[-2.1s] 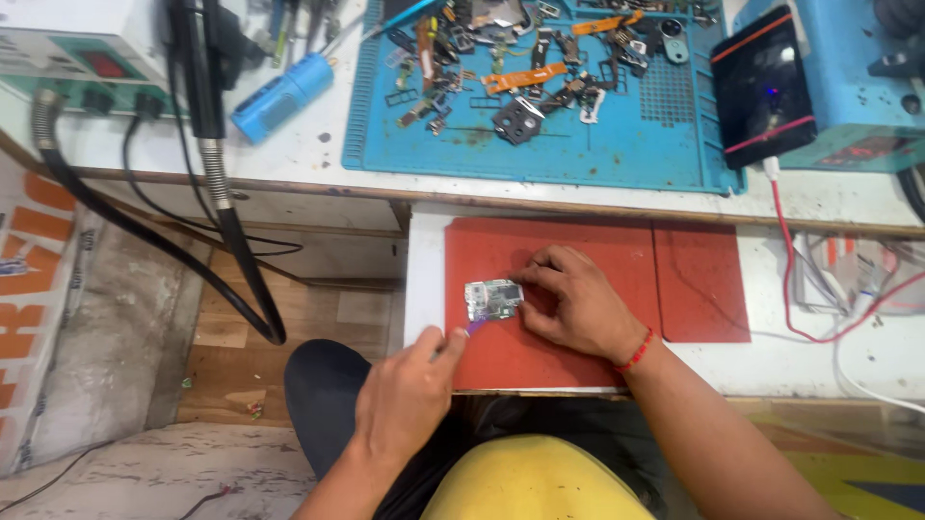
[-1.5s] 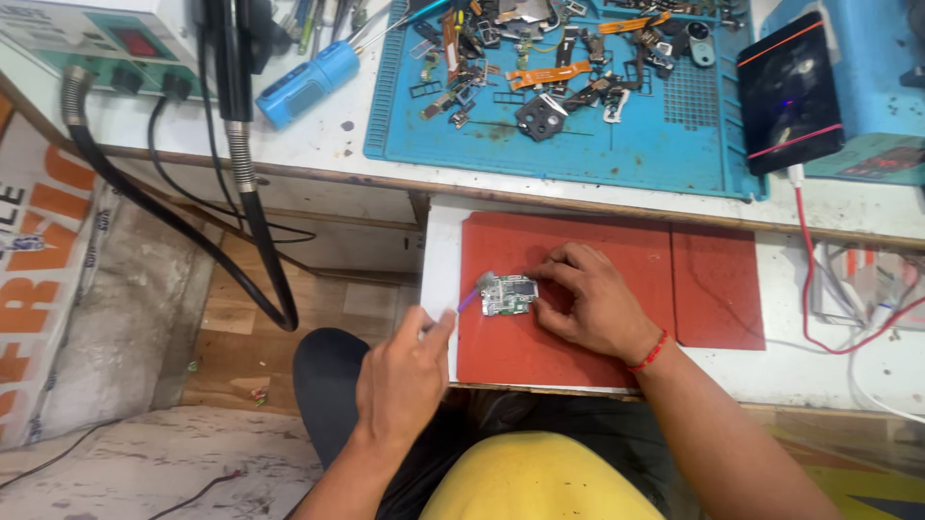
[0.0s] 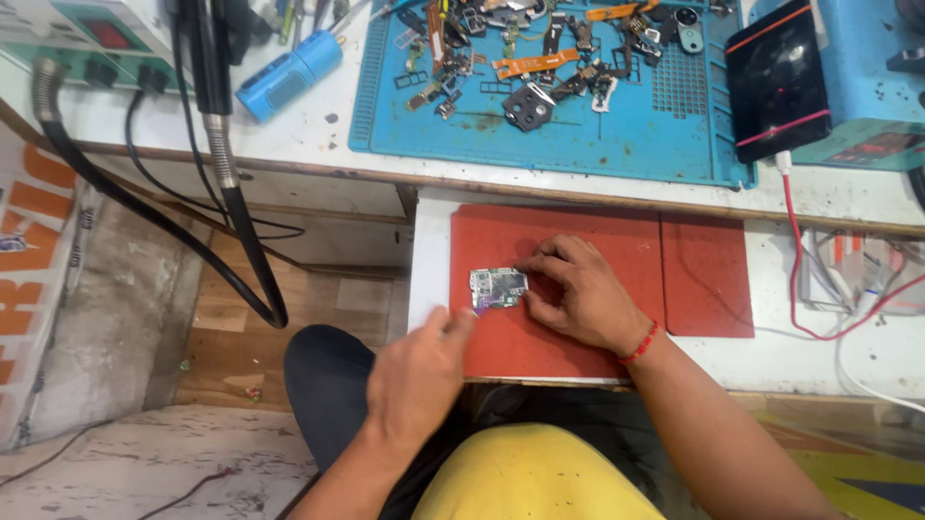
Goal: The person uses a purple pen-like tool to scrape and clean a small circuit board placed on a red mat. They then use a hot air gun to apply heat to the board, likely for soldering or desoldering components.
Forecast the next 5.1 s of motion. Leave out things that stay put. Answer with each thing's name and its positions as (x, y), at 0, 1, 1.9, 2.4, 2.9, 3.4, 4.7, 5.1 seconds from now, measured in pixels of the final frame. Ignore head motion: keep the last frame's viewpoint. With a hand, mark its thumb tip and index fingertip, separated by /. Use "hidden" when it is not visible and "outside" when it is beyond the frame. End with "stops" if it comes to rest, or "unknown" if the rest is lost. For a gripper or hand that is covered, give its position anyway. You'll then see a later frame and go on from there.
purple toothbrush: (465, 319) (475, 301) (464, 310) (464, 309) (463, 326) (472, 326) (672, 296) (687, 304)
black hot air gun: (208, 52) (208, 52) (208, 52) (208, 52) (208, 52) (208, 52) (171, 20) (469, 371)
left hand: (452, 339)/(464, 310) (461, 325)/(469, 306) (455, 337)/(466, 319) (458, 335)/(468, 313) (447, 341)/(457, 315) (451, 342)/(464, 316) (208, 92)/(194, 84) (432, 381)/(426, 339)
right hand: (532, 297)/(524, 266) (531, 299)/(526, 268) (527, 321)/(524, 279) (526, 312)/(520, 270) (528, 306)/(519, 264) (527, 305)/(516, 265) (653, 320)/(683, 279) (532, 373)/(540, 305)

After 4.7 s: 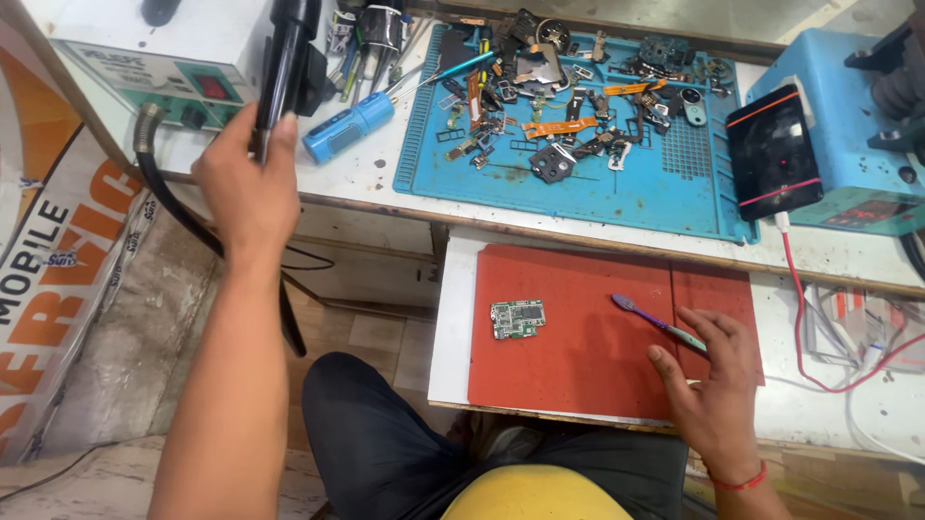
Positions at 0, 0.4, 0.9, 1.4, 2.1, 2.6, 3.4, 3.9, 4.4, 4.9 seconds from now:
black hot air gun: (282, 72) (486, 369) (422, 375) (435, 339) (448, 344) (455, 345) (456, 368) (447, 374) (436, 368) (449, 375)
small green circuit board: (517, 319) (517, 319) (517, 319) (526, 319) (540, 316) (536, 322) (530, 322) stops
left hand: (289, 128)/(277, 121) (450, 384)/(449, 344) (445, 353)/(440, 338) (465, 318)/(459, 316) (487, 327)/(475, 314) (501, 338)/(485, 322) (489, 341)/(477, 327) (482, 344)/(464, 332) (482, 346)/(464, 332) (496, 356)/(475, 338)
right hand: (657, 352)/(685, 315) (541, 390)/(552, 324) (479, 404)/(493, 346) (552, 332)/(538, 297) (567, 324)/(554, 289) (563, 329)/(551, 296) (554, 329)/(542, 301) stops

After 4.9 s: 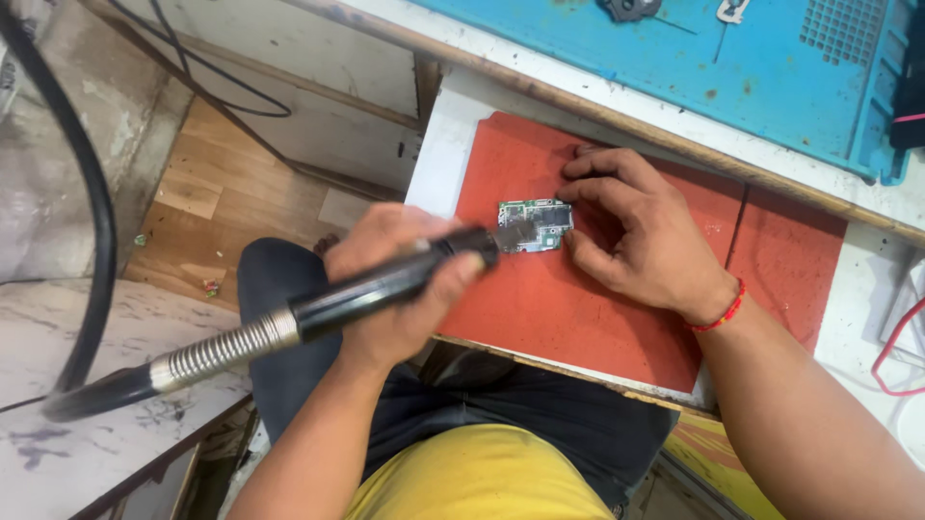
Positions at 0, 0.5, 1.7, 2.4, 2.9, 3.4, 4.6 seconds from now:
black hot air gun: (397, 283) (415, 298) (395, 281) (394, 271) (401, 292) (395, 279) (413, 301)
small green circuit board: (535, 225) (533, 218) (552, 227) (559, 227) stops
left hand: (478, 268)/(452, 232) (484, 277)/(457, 243) (458, 250)/(436, 220) (467, 256)/(449, 229) (478, 279)/(455, 247) (453, 248)/(440, 223) (476, 272)/(450, 243)
right hand: (575, 235)/(566, 192) (574, 234)/(565, 192) (588, 236)/(577, 196) (578, 255)/(566, 194) (584, 255)/(566, 199) (585, 252)/(570, 194) (586, 259)/(569, 188)

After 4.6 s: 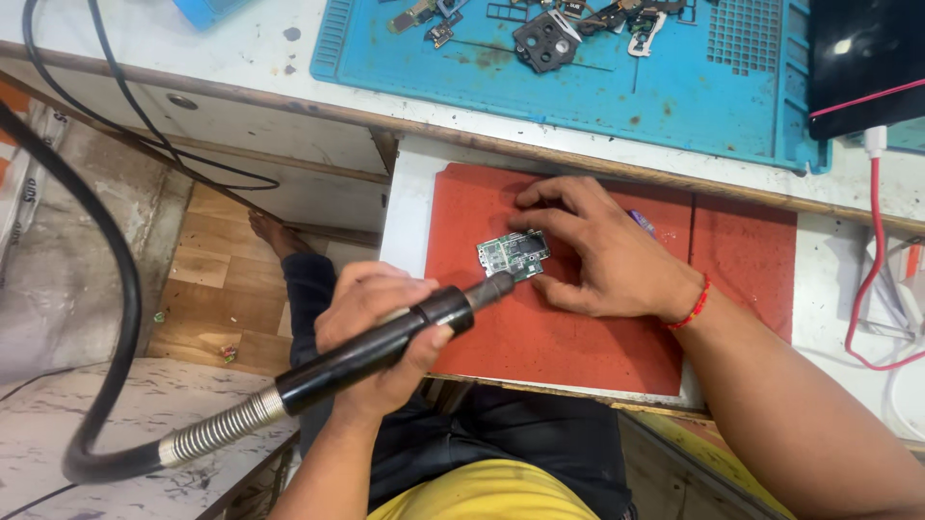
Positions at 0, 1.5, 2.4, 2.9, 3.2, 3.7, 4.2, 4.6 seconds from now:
black hot air gun: (383, 345) (350, 317) (367, 330) (355, 322) (362, 319) (358, 317) (349, 308) (370, 336)
small green circuit board: (513, 254) (505, 254) (499, 263) (498, 263) (500, 268) (503, 264) (498, 256) (494, 253)
left hand: (437, 312)/(412, 288) (424, 296)/(403, 274) (431, 299)/(410, 273) (417, 294)/(397, 269) (430, 300)/(407, 275) (431, 293)/(406, 267) (423, 290)/(403, 261) (437, 310)/(415, 277)
right hand: (545, 284)/(518, 222) (545, 266)/(528, 227) (538, 271)/(520, 232) (536, 271)/(519, 232) (539, 275)/(521, 236) (541, 268)/(528, 228) (535, 261)/(524, 226) (534, 263)/(522, 228)

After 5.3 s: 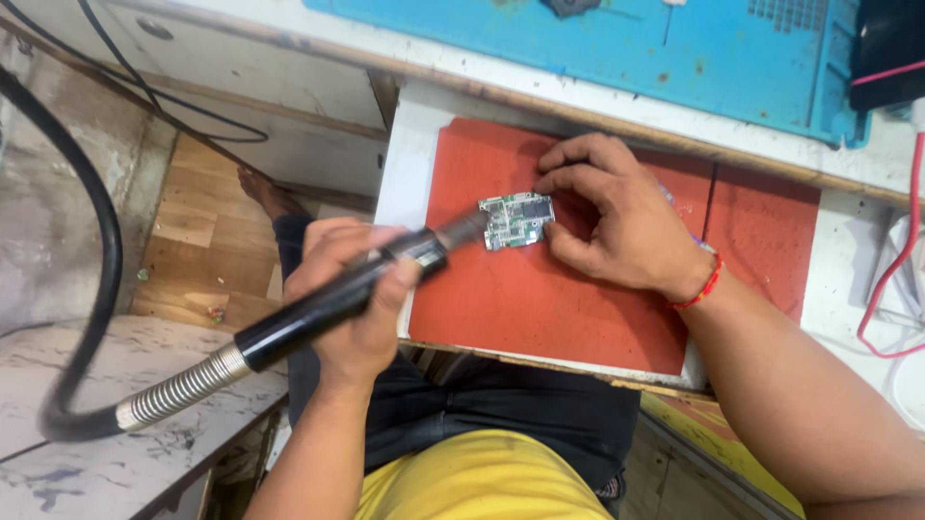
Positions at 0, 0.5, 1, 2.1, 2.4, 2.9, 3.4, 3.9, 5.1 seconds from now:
black hot air gun: (350, 295) (362, 287) (377, 283) (381, 294) (388, 297) (378, 285) (383, 302) (381, 303) (377, 286)
left hand: (416, 264)/(395, 233) (435, 264)/(408, 235) (451, 264)/(425, 234) (454, 280)/(430, 243) (461, 281)/(431, 243) (451, 273)/(430, 241) (454, 279)/(427, 244) (452, 276)/(428, 241) (455, 279)/(435, 248)

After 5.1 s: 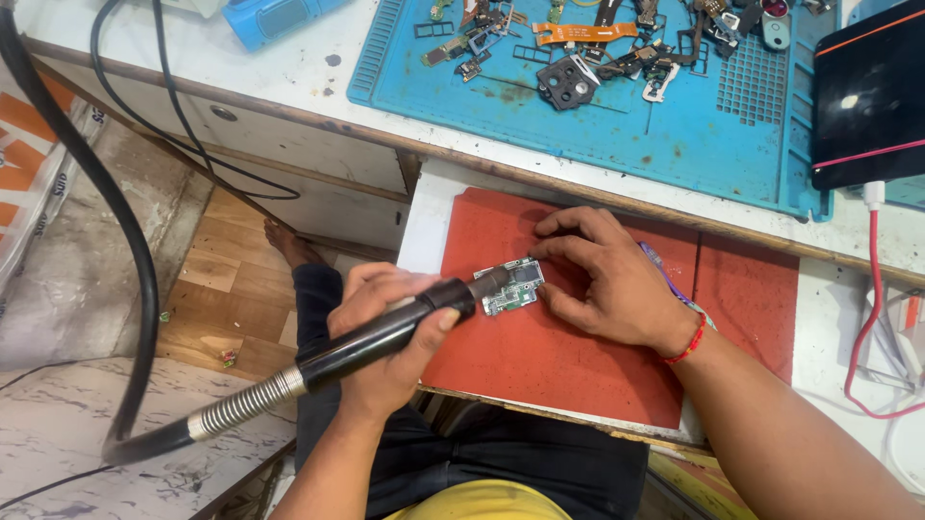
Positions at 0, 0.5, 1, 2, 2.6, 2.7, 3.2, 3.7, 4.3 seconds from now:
black hot air gun: (392, 331) (388, 328) (391, 340) (399, 347) (383, 323) (399, 345) (394, 334) (394, 341) (364, 322)
left hand: (462, 327)/(444, 298) (454, 323)/(434, 295) (464, 329)/(443, 306) (459, 328)/(438, 296) (448, 315)/(430, 289) (456, 323)/(437, 292) (451, 312)/(435, 286) (453, 324)/(431, 290) (431, 316)/(417, 292)

